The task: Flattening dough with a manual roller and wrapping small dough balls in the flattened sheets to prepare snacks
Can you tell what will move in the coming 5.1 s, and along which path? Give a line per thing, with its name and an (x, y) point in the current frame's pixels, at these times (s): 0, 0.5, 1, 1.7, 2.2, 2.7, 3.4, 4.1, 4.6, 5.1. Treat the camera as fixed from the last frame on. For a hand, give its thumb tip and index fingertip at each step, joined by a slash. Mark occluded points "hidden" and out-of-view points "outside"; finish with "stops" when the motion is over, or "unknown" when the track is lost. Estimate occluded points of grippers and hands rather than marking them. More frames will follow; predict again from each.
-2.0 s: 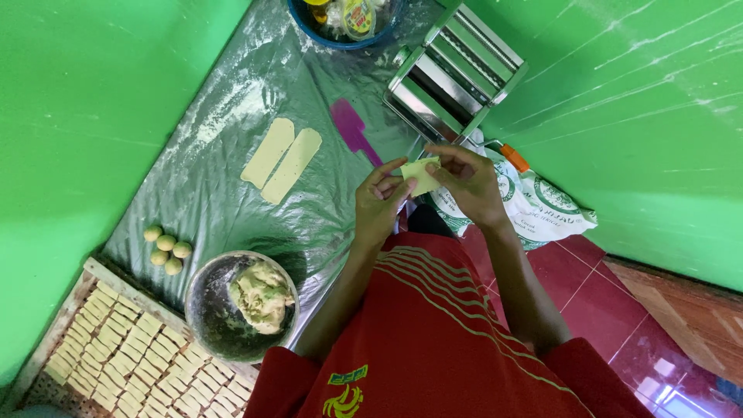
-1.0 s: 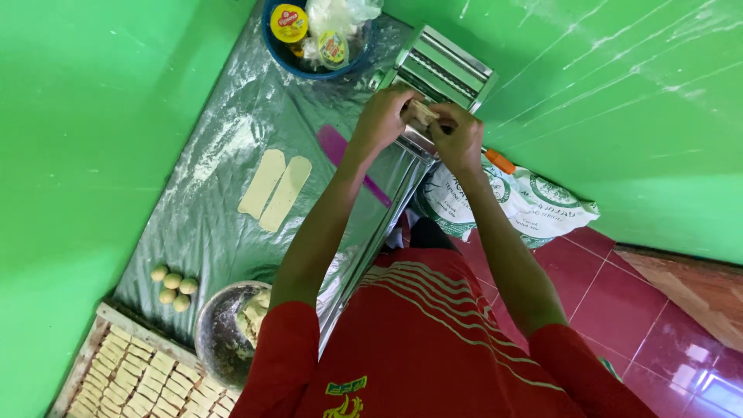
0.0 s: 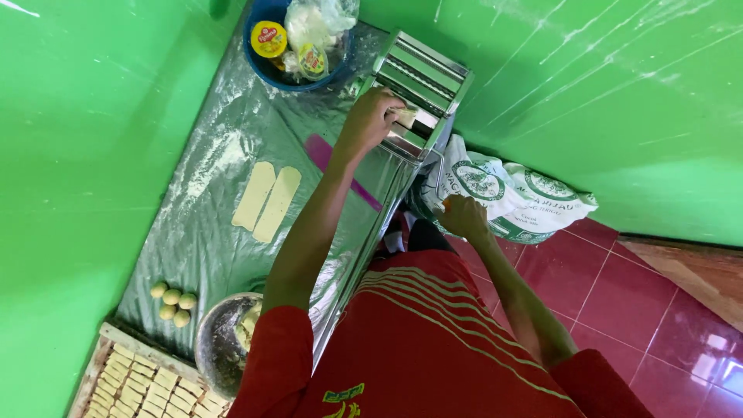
pale yellow dough piece: (404, 116) (408, 121) (410, 122) (410, 122) (395, 136) (396, 134) (390, 134) (383, 173) (400, 184) (403, 182)
orange-handled roller crank: (450, 206) (461, 210) (512, 156) (483, 167) (479, 195) (543, 108) (470, 170) (459, 192) stops
left hand: (396, 120)/(401, 110) (402, 124)/(407, 122) (365, 142)/(359, 141) (398, 140)/(401, 137) (383, 137)/(382, 142) (382, 139)/(379, 147) (364, 146)/(366, 150) (374, 168)/(364, 164) (373, 176)/(379, 180) (372, 179)/(381, 186)
right hand: (433, 211)/(449, 214) (446, 214)/(463, 227) (507, 164)/(512, 165) (471, 169)/(480, 172) (459, 204)/(473, 216) (521, 134)/(533, 137) (456, 193)/(468, 197) (459, 184)/(463, 174) (443, 153)/(430, 171) (447, 146)/(437, 161)

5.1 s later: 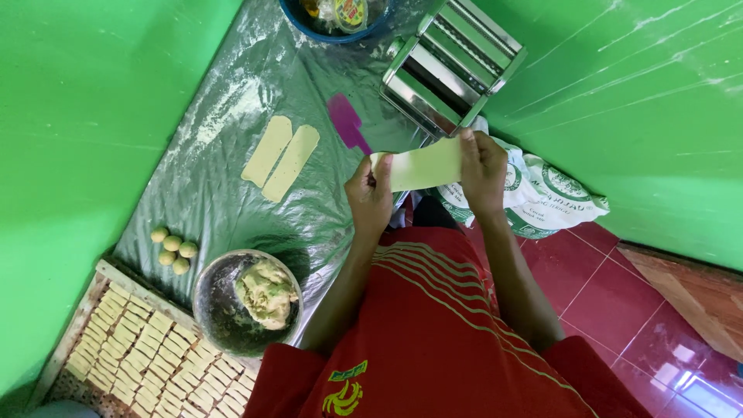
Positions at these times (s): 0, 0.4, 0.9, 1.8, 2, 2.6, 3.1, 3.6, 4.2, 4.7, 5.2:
pale yellow dough piece: (420, 166) (421, 174) (428, 165) (426, 160) (414, 161) (426, 145) (421, 151) (419, 161) (424, 158) (416, 167) (420, 173)
left hand: (387, 158)/(394, 167) (391, 159)/(399, 161) (384, 155)/(392, 157) (382, 153)/(388, 163) (370, 155)/(382, 167) (390, 159)/(381, 139) (411, 169)/(423, 162) (404, 167)/(413, 160) (402, 165)/(412, 158) (406, 168)/(403, 157) (406, 181)/(408, 172)
right hand: (469, 133)/(455, 147) (443, 150)/(441, 156) (473, 135)/(466, 145) (481, 129)/(462, 149) (448, 148)/(446, 158) (463, 142)/(468, 131) (419, 166)/(418, 156) (454, 156)/(450, 141) (439, 150)/(448, 143) (437, 171)/(439, 159) (449, 169)/(441, 163)

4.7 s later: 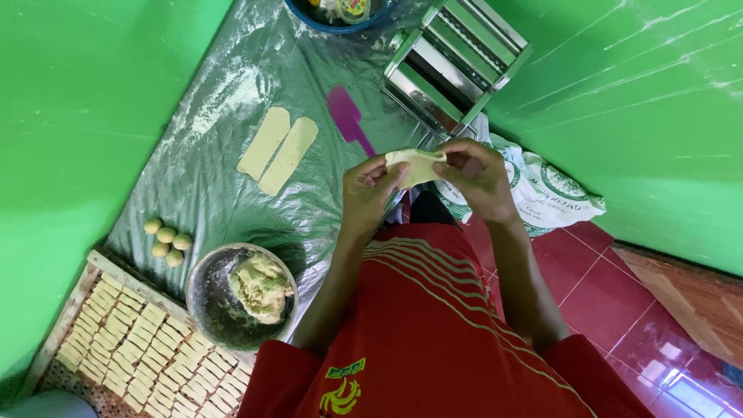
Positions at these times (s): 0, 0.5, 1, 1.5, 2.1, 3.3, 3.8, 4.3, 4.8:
pale yellow dough piece: (414, 165) (419, 171) (411, 167) (414, 175) (428, 161) (398, 164) (396, 189) (385, 228) (381, 242)
left hand: (404, 167)/(401, 155) (405, 180)/(406, 170) (417, 177)/(396, 135) (419, 187)/(407, 168) (427, 175)/(425, 168) (397, 173)/(393, 150) (402, 199)/(388, 179) (389, 235)/(380, 229) (379, 251)/(353, 239)
right hand: (435, 170)/(438, 157) (448, 167)/(440, 162) (422, 180)/(430, 140) (425, 184)/(429, 162) (436, 158)/(436, 149) (403, 175)/(401, 160) (422, 194)/(403, 183) (394, 226)/(391, 219) (388, 238)/(383, 229)

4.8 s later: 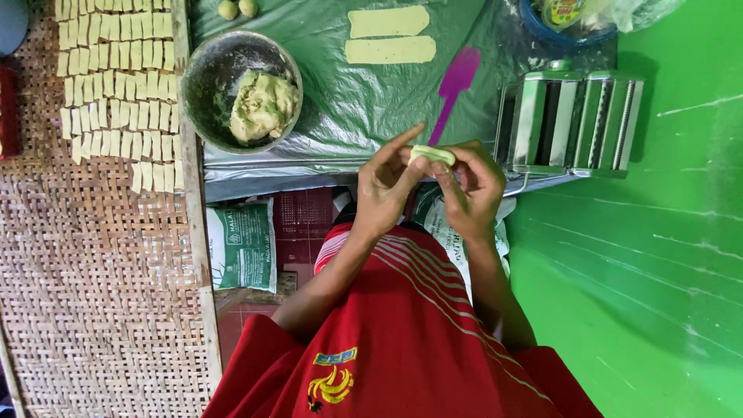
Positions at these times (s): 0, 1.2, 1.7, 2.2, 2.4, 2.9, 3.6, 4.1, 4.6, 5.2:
pale yellow dough piece: (432, 156) (431, 156) (437, 154) (428, 179) (427, 168) (425, 174) (417, 158) (420, 167) (419, 168) (412, 158)
left hand: (427, 158)/(421, 128) (434, 165)/(431, 160) (427, 163)/(433, 158) (413, 161)/(412, 152) (423, 176)/(417, 155) (418, 175)/(414, 158) (408, 159)/(404, 150) (420, 166)/(411, 150) (418, 163)/(410, 152) (413, 157)/(402, 145)
right hand: (439, 160)/(439, 151) (451, 153)/(448, 152) (454, 150)/(442, 151) (427, 177)/(420, 155) (432, 169)/(429, 151) (433, 167)/(430, 163) (425, 159)/(424, 148) (429, 150)/(418, 139) (428, 143)/(416, 147) (425, 150)/(416, 150)

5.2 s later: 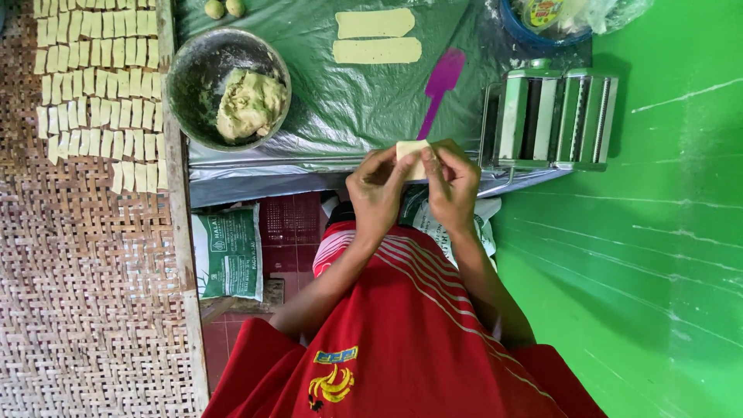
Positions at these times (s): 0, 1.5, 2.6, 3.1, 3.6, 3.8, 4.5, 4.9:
pale yellow dough piece: (412, 158) (418, 156) (409, 150) (410, 148) (414, 147) (405, 144) (406, 144) (420, 138)
right hand: (426, 150)/(416, 151) (434, 148)/(419, 143) (426, 153)/(419, 147) (424, 151)/(418, 146) (427, 142)/(422, 143) (414, 156)/(412, 152) (412, 164)/(415, 154) (425, 158)/(429, 151)

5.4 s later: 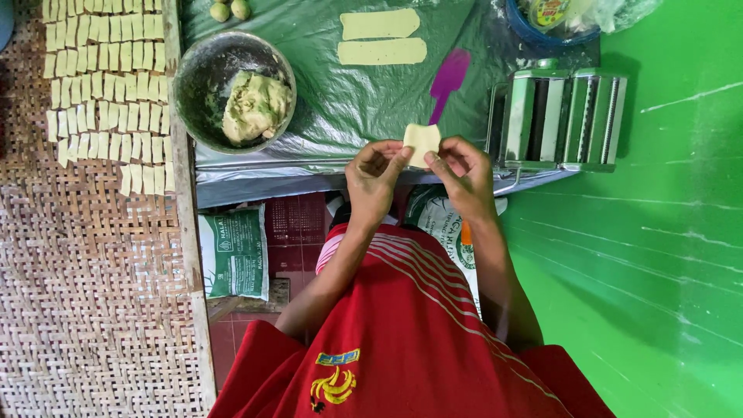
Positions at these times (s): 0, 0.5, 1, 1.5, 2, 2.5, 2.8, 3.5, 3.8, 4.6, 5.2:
pale yellow dough piece: (421, 144) (416, 159) (406, 159) (399, 159) (398, 156) (389, 154) (400, 157) (412, 170) (415, 167) (412, 154) (421, 162)
left hand: (411, 152)/(403, 146) (412, 144)/(408, 137) (400, 142)/(396, 135) (413, 151)/(394, 134) (409, 146)/(392, 134) (401, 144)/(381, 134) (398, 138)/(393, 136) (402, 151)/(404, 154) (402, 154)/(404, 154) (394, 142)/(399, 132) (407, 146)/(408, 138)
right hand: (425, 155)/(429, 154) (422, 150)/(421, 149) (426, 149)/(415, 148) (419, 156)/(412, 151) (414, 155)/(409, 146) (407, 159)/(399, 159) (416, 151)/(416, 131) (416, 151)/(417, 150) (420, 151)/(421, 144) (421, 157)/(423, 151) (431, 161)/(432, 150)

